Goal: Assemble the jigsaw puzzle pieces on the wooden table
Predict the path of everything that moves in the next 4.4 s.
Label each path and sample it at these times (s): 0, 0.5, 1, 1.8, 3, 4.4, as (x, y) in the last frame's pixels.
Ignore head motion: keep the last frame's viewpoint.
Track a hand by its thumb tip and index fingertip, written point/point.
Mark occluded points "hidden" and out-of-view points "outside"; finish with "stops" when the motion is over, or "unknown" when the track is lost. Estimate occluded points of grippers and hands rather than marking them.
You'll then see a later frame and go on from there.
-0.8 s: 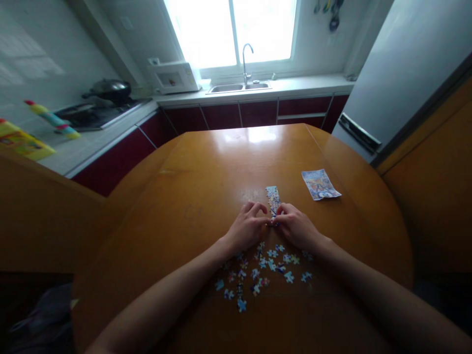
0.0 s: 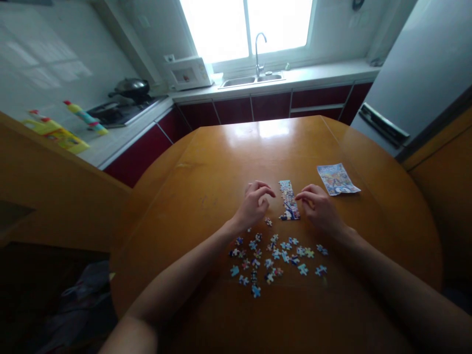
light blue puzzle piece: (256, 291) (256, 291) (256, 291) (256, 291) (262, 277) (286, 209)
left hand: (264, 201)/(275, 199) (251, 194)/(256, 191) (257, 196)/(259, 196) (258, 196)/(260, 196) (257, 195)/(260, 196) (285, 215)/(288, 209)
right hand: (302, 201)/(294, 204) (307, 200)/(303, 201) (306, 201)/(302, 202) (267, 269)/(265, 276) (267, 283)/(271, 287) (288, 210)/(290, 207)

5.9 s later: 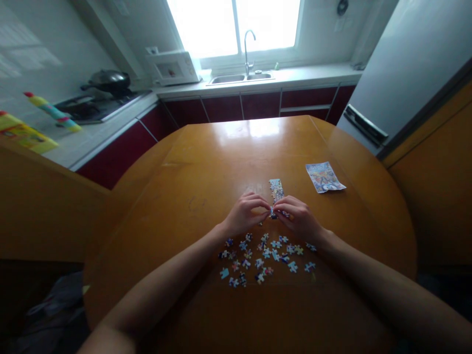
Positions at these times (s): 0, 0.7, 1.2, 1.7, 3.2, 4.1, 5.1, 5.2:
right hand: (276, 213)/(272, 215) (286, 211)/(278, 212) (286, 212)/(279, 213) (285, 216)/(274, 217) (283, 220)/(275, 223) (285, 218)/(275, 216) (295, 210)/(289, 212) (299, 222)/(294, 225)

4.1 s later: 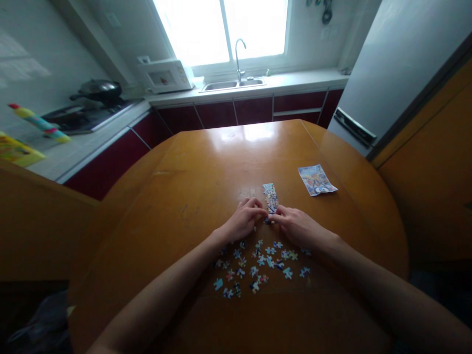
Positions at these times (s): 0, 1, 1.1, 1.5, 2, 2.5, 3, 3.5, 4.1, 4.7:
blue and purple puzzle piece: (305, 272) (305, 272) (305, 272) (305, 272) (301, 236) (270, 195) (267, 201) (265, 205) stops
left hand: (261, 215)/(269, 218) (258, 219)/(269, 222) (257, 217)/(268, 220) (242, 203)/(252, 203) (245, 199)/(251, 199) (265, 203)/(265, 195) (265, 206)/(264, 202) (263, 207)/(265, 205) (265, 209)/(265, 209) (266, 210)/(266, 210)
right hand: (279, 223)/(269, 222) (288, 215)/(282, 218) (292, 227)/(287, 231) (310, 274)/(306, 278) (302, 239)/(295, 234) (271, 195)/(273, 195) (268, 201)/(269, 202) (267, 206)/(266, 205) (268, 207)/(267, 208) (269, 210)/(267, 209)

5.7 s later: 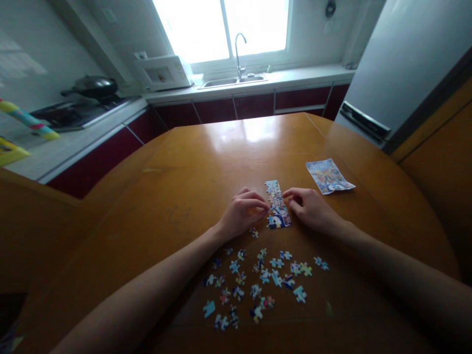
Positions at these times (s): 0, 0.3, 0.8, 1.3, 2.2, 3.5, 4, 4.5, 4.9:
right hand: (288, 201)/(282, 199) (290, 204)/(280, 205) (290, 210)/(278, 210) (287, 213)/(279, 216) (287, 213)/(280, 219) (291, 208)/(279, 210) (285, 217)/(270, 221) stops

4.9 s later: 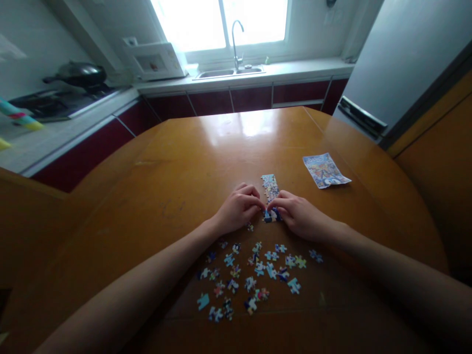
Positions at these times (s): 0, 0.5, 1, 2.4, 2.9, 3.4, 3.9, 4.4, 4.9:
left hand: (260, 205)/(266, 211) (258, 205)/(266, 211) (257, 205)/(266, 210) (236, 187)/(239, 178) stops
right hand: (280, 210)/(267, 213) (279, 211)/(267, 214) (280, 211)/(267, 214) (271, 213)/(265, 215) (280, 196)/(276, 195) (281, 195)/(278, 195) (275, 202)/(271, 202) (279, 199)/(276, 199) (266, 218)/(261, 217)

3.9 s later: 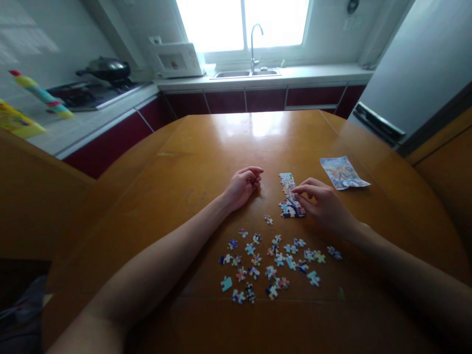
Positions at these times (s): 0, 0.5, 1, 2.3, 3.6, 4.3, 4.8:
pinkish multicolored puzzle piece: (236, 261) (236, 261) (236, 261) (287, 187) (286, 191) (285, 198) (284, 198)
left hand: (256, 180)/(261, 174) (256, 179)/(261, 173) (256, 179)/(261, 173) (279, 188)/(281, 185) (284, 197)/(285, 198) (284, 200)/(286, 203) (283, 198)/(285, 202)
right hand: (296, 197)/(291, 197) (300, 194)/(297, 194) (288, 210)/(282, 209) (286, 192)/(286, 186) (292, 190)/(289, 194) (298, 190)/(289, 192) (296, 197)/(284, 201)

